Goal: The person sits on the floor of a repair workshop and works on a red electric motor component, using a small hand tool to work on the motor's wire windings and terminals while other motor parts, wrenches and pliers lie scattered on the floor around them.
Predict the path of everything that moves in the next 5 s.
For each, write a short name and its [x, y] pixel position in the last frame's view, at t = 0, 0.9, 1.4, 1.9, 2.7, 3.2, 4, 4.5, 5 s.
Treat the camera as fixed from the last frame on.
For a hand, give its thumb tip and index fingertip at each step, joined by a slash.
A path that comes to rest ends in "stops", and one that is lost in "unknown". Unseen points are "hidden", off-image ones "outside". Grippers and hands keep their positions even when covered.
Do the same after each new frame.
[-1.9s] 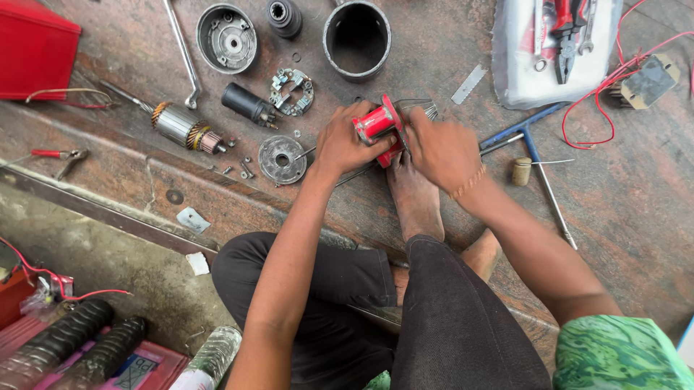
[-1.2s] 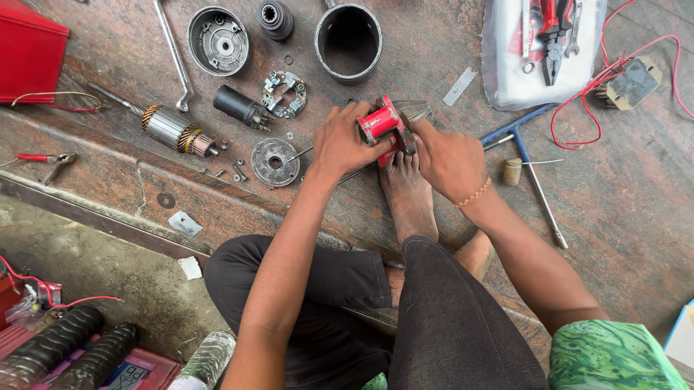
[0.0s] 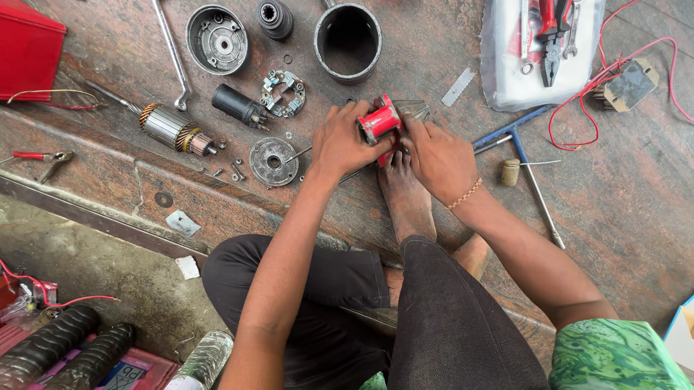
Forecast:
red starter motor housing: [381, 124] [347, 126] [365, 112] [358, 118] [337, 116] [335, 111] [347, 92] [344, 81] [347, 75]
small orange scraping blade: [401, 122] [397, 134] [420, 119] [417, 106] [401, 106] [387, 106] [398, 85] [404, 77] [399, 74]
left hand: [393, 142]/[372, 114] [364, 142]/[342, 117] [383, 125]/[360, 99] [372, 137]/[353, 90] [352, 138]/[333, 91] [350, 133]/[331, 81] [366, 111]/[347, 60] [359, 102]/[342, 53] [364, 97]/[345, 46]
right hand: [408, 144]/[408, 123] [402, 152]/[395, 131] [420, 130]/[415, 112] [423, 105]/[414, 99] [407, 106]/[392, 105] [400, 103]/[383, 102] [406, 80]/[395, 76] [408, 78]/[399, 73] [411, 74]/[397, 72]

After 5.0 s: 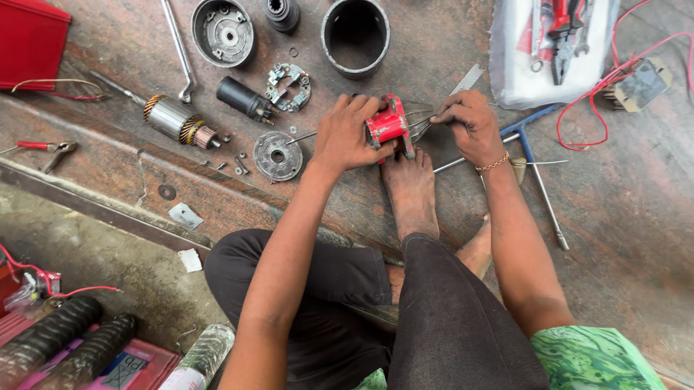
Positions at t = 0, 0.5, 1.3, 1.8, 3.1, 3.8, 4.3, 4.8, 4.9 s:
red starter motor housing: [388, 126] [391, 121] [380, 116] [372, 113] [399, 133] [443, 132] [452, 128] stops
small orange scraping blade: [436, 120] [449, 111] [426, 113] [418, 109] [437, 138] [499, 127] [512, 125] [502, 116] [506, 112]
left hand: [405, 147]/[388, 99] [409, 141]/[394, 93] [399, 135]/[382, 87] [393, 133]/[375, 84] [412, 152]/[394, 117] [456, 152]/[444, 107] [469, 147]/[456, 100] [476, 144]/[460, 95] [478, 144]/[462, 95]
right hand: [448, 120]/[434, 119] [455, 112]/[439, 105] [443, 108]/[429, 104] [435, 106]/[417, 104] [455, 146]/[441, 135] [510, 141]/[507, 131] [525, 128]/[516, 123] [511, 108]/[495, 107] [510, 106]/[495, 106]

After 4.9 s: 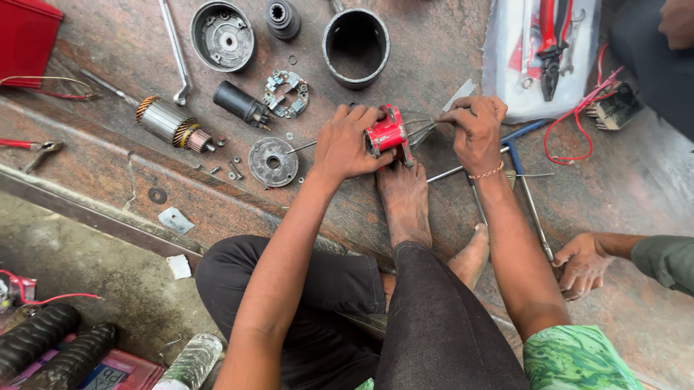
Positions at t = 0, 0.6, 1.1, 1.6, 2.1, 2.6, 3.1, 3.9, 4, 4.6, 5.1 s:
red starter motor housing: [388, 133] [382, 128] [380, 124] [379, 123] [379, 122] [376, 126] [383, 114] [403, 112] [404, 112] [417, 115] [420, 129]
small orange scraping blade: [442, 120] [425, 127] [423, 128] [428, 122] [433, 113] [430, 118] [438, 105] [453, 106] [448, 109] [482, 106] [501, 126]
left hand: [410, 152]/[394, 102] [405, 144]/[387, 94] [401, 141]/[386, 93] [404, 140]/[386, 89] [402, 138]/[384, 88] [395, 143]/[379, 98] [394, 137]/[379, 93] [411, 137]/[397, 91] [411, 135]/[398, 89] [435, 136]/[420, 81] [438, 152]/[426, 98]
right hand: [447, 114]/[431, 114] [440, 121]/[425, 115] [436, 121]/[423, 116] [436, 117]/[429, 112] [434, 108]/[427, 103] [436, 117]/[427, 109] [441, 112]/[433, 106] [461, 111]/[453, 103] [459, 115]/[449, 107] [464, 120]/[459, 107] [512, 110]/[515, 104]

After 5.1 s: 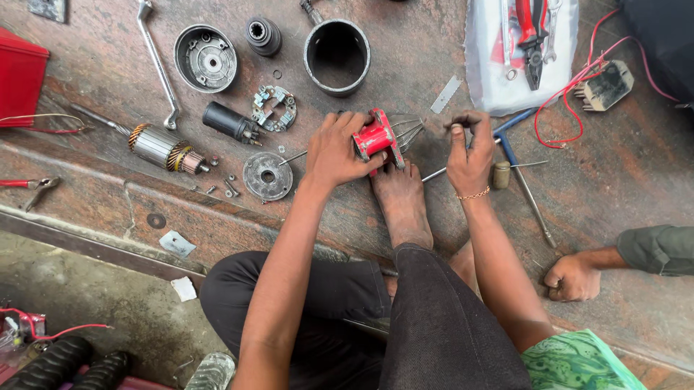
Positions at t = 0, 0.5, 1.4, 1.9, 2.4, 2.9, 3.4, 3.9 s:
red starter motor housing: [376, 138] [377, 147] [351, 154] [355, 154] [352, 154] [347, 154] [342, 154] [337, 155]
small orange scraping blade: [449, 127] [437, 133] [419, 144] [401, 148] [402, 141] [386, 159] [389, 150] [374, 167]
left hand: [395, 156]/[378, 110] [387, 166]/[377, 114] [353, 177]/[356, 127] [384, 190]/[354, 111] [379, 188]/[354, 110] [373, 188]/[348, 111] [367, 185]/[342, 111] [369, 189]/[339, 112]
right hand: [455, 112]/[458, 107] [440, 129]/[438, 123] [418, 149]/[422, 125] [401, 152]/[399, 136] [399, 149]/[398, 134] [392, 160]/[389, 148] [388, 159]/[387, 146] [379, 172]/[381, 158]

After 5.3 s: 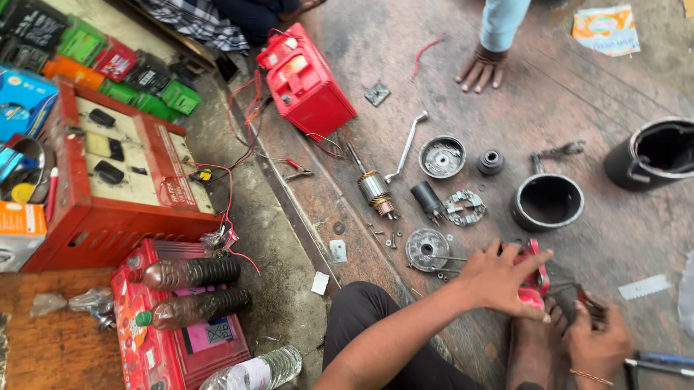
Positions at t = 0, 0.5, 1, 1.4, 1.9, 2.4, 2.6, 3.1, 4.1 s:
red starter motor housing: [530, 284] [523, 267] [521, 262] [520, 259] [524, 259] [522, 267] [521, 268] [518, 266] [516, 262]
small orange scraping blade: [582, 296] [571, 284] [569, 284] [570, 278] [552, 294] [561, 292] [565, 291] [541, 292] [543, 291]
left hand: [553, 328]/[556, 249] [538, 312]/[544, 238] [539, 310]/[543, 233] [537, 305]/[541, 229] [537, 300]/[536, 226] [532, 312]/[536, 238] [529, 312]/[537, 237] [529, 311]/[532, 236] [529, 306]/[528, 232]
right hand: [576, 296]/[583, 294] [569, 282]/[579, 280] [567, 284]/[577, 282] [568, 282]/[581, 274] [555, 288]/[561, 283] [554, 295]/[557, 290] [571, 295]/[578, 292] [549, 304]/[554, 298] [546, 301]/[549, 296]

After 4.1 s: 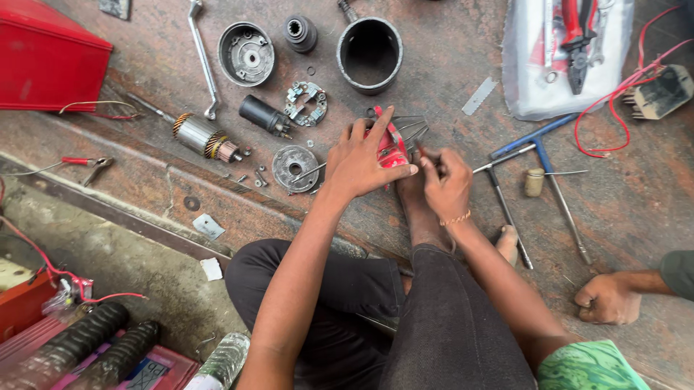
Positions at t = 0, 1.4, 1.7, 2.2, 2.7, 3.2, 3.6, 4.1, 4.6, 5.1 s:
small orange scraping blade: [421, 153] [408, 156] [413, 160] [413, 162] [427, 147] [407, 158] [413, 153] stops
right hand: [426, 160]/[427, 154] [421, 165]/[420, 156] [423, 165]/[421, 156] [425, 168]/[426, 163] [424, 161]/[427, 157] [418, 164]/[418, 157] [413, 163]/[414, 156] stops

